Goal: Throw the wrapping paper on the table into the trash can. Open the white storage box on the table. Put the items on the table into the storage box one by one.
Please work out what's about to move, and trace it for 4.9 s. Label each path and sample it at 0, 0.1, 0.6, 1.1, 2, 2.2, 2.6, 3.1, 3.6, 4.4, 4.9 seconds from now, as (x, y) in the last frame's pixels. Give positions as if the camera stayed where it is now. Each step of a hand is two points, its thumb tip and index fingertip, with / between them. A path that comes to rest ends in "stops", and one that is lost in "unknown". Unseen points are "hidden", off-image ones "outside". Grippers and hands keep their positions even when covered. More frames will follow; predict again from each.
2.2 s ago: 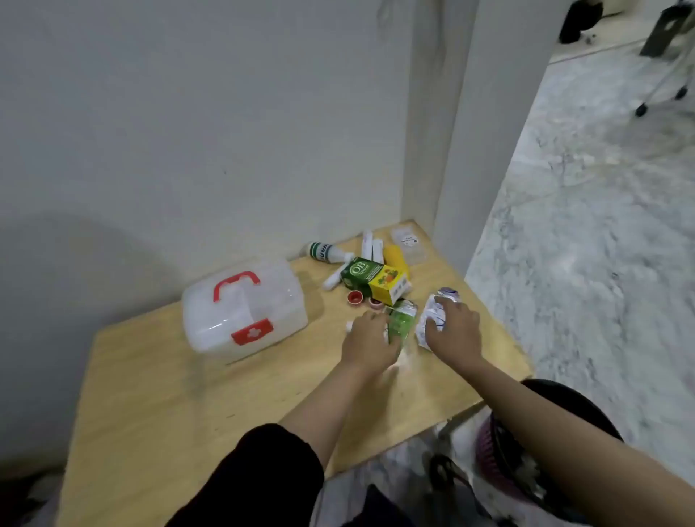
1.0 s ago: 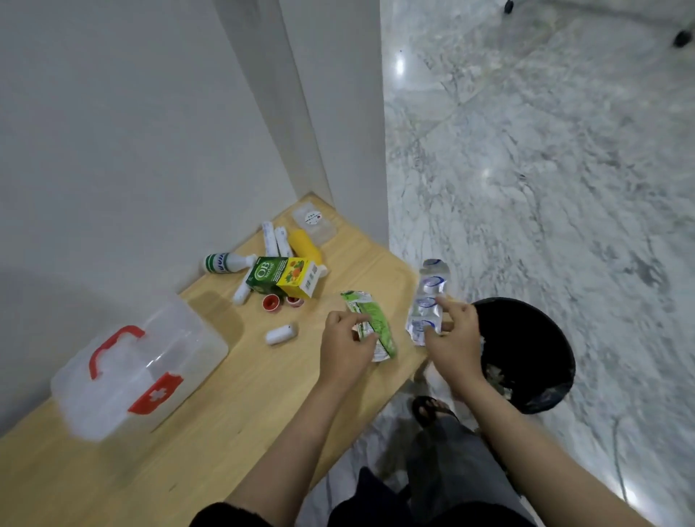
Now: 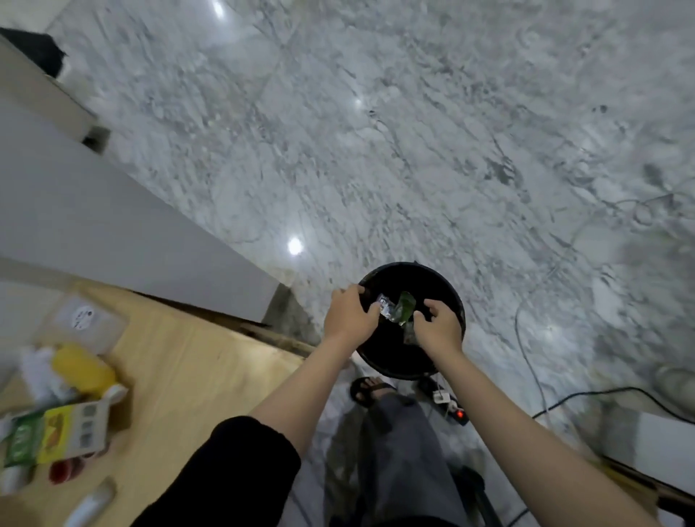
left hand: (378, 299)/(363, 288) (363, 297)/(348, 284) (74, 478)/(55, 453) outside outside outside outside outside outside outside outside
right hand: (419, 309)/(427, 299) (398, 307)/(405, 294) (140, 409)/(134, 383) outside outside outside outside outside outside outside (75, 442)/(55, 421)

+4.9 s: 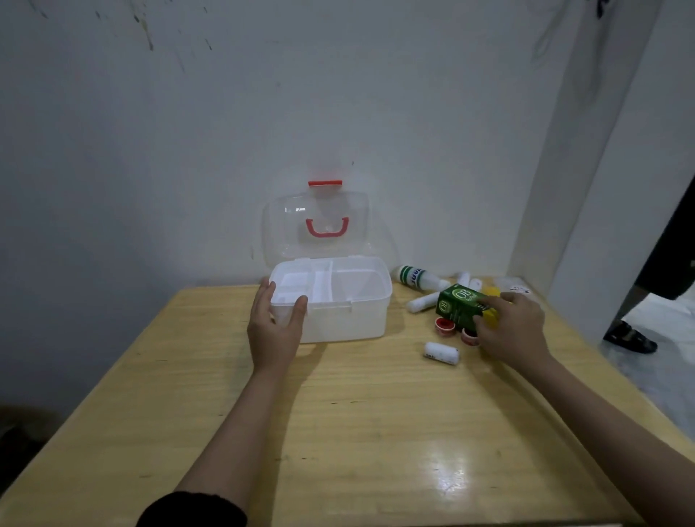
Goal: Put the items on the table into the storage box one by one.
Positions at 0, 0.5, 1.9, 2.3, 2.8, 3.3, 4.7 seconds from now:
green and yellow medicine carton: (469, 309) (453, 282) (346, 290) stops
yellow bottle with white cap: (492, 292) (492, 292) (492, 292) (492, 292) (502, 301) (511, 310) (341, 289)
right hand: (478, 322)/(482, 305) (455, 298)/(466, 278) (347, 297)/(334, 286) (344, 295)/(343, 282) (455, 280)/(454, 275) (526, 331)/(530, 325) (340, 285)/(341, 277)

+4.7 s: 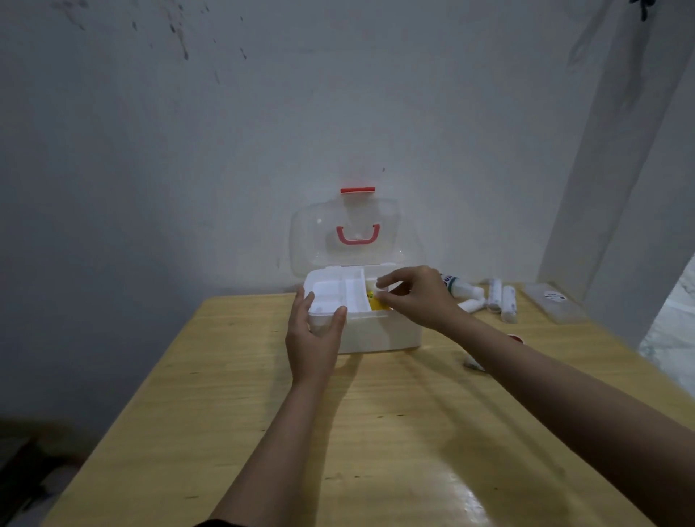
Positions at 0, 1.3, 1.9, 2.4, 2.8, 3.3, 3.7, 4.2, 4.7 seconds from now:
small clear plastic case: (554, 301) (551, 302) (454, 254) (397, 286) (389, 286) (400, 297) stops
right hand: (379, 293)/(379, 285) (551, 316)/(558, 314) (477, 266)/(480, 258) (399, 286)/(400, 281) (383, 302)/(379, 289) (436, 266)/(431, 261) (495, 307)/(494, 297) (499, 301)/(511, 301) (505, 304)/(508, 296)

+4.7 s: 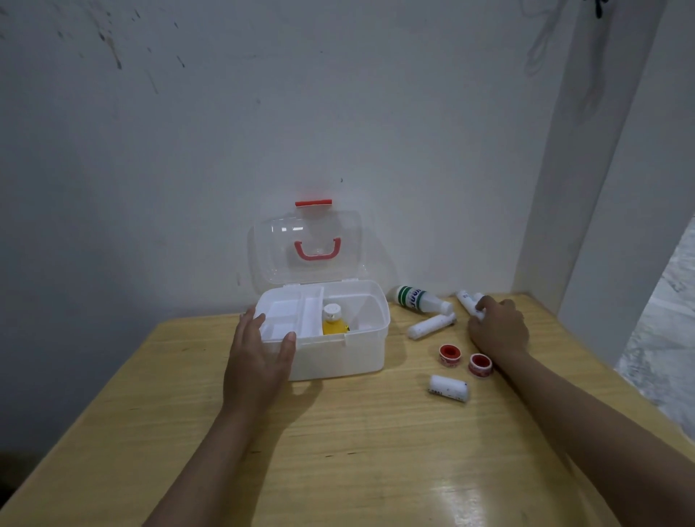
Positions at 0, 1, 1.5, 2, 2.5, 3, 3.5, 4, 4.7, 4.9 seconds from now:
pair of white gauze rolls: (472, 304) (361, 303) (366, 301) stops
pair of red tape rolls: (465, 360) (465, 360) (465, 360) (465, 360) (464, 359) (457, 343) (458, 350) (455, 357) (449, 356) (447, 355)
right hand: (476, 319)/(480, 309) (376, 303)/(368, 299) (368, 305)/(362, 288) (448, 335)/(439, 316) (463, 368)/(452, 346) (443, 344)/(448, 341) (449, 355)/(451, 345) (457, 362)/(453, 348) (449, 360)/(436, 353) (443, 360)/(440, 357)

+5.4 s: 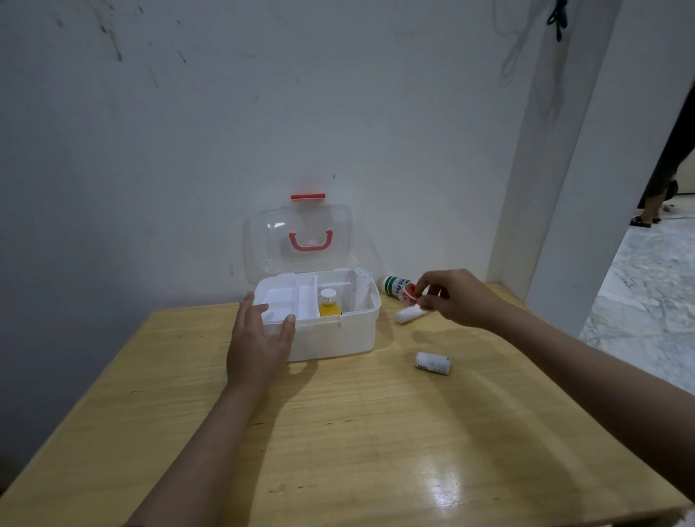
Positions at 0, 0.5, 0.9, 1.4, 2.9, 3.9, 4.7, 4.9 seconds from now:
pair of red tape rolls: (416, 293) (299, 267) (271, 292) stops
white bottle with green label: (397, 287) (397, 287) (397, 287) hidden (373, 282) (354, 295) stops
short white bandage roll: (433, 363) (433, 363) (433, 363) (433, 363) (433, 363) (430, 360) (274, 310) (272, 313)
left hand: (289, 316)/(268, 304) (291, 315)/(266, 299) (292, 315)/(267, 299) (290, 316)/(267, 303) (278, 313)/(253, 290) stops
right hand: (420, 301)/(415, 296) (306, 270)/(300, 263) (278, 290)/(268, 283) (295, 273)/(291, 270) (385, 261)/(384, 248) (421, 362)/(423, 357) (279, 306)/(275, 300) (279, 306)/(276, 297)

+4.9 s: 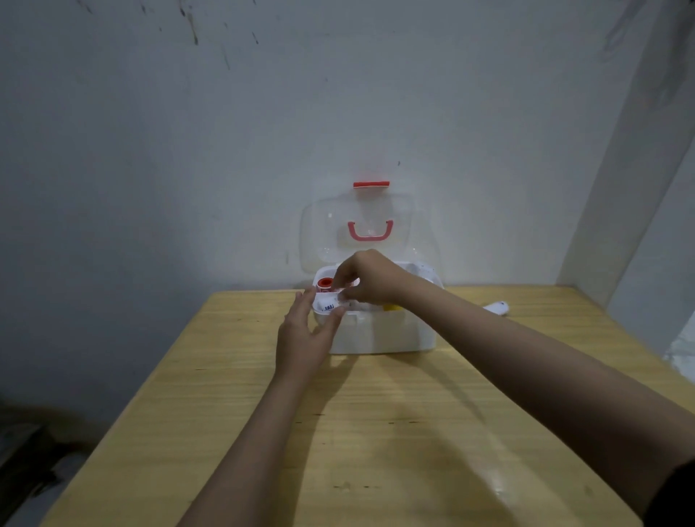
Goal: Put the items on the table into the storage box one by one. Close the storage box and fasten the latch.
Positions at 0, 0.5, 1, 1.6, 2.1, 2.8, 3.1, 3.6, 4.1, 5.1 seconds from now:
white storage box with clear lid and red latch: (374, 292) (374, 292) (374, 292) (374, 292) (374, 292) (377, 292) (375, 291) (380, 310) stops
long white gauze roll: (495, 310) (495, 310) (482, 309) (382, 258) (359, 296) (364, 289) (364, 289) hidden hidden hidden
left hand: (340, 307)/(315, 283) (340, 309)/(312, 283) (339, 309)/(313, 285) (341, 309)/(314, 286) (340, 308)/(314, 286) (340, 309)/(313, 284) (341, 307)/(314, 282) (355, 294)/(341, 265) (349, 293)/(346, 276) (349, 295)/(344, 276)
right hand: (341, 297)/(338, 288) (469, 290)/(463, 285) (472, 315)/(473, 319) (380, 261)/(379, 263) (362, 286)/(369, 292) (395, 205)/(410, 179) (402, 213)/(412, 205) (410, 283)/(417, 273) (402, 268)/(399, 268) (387, 314)/(395, 275)

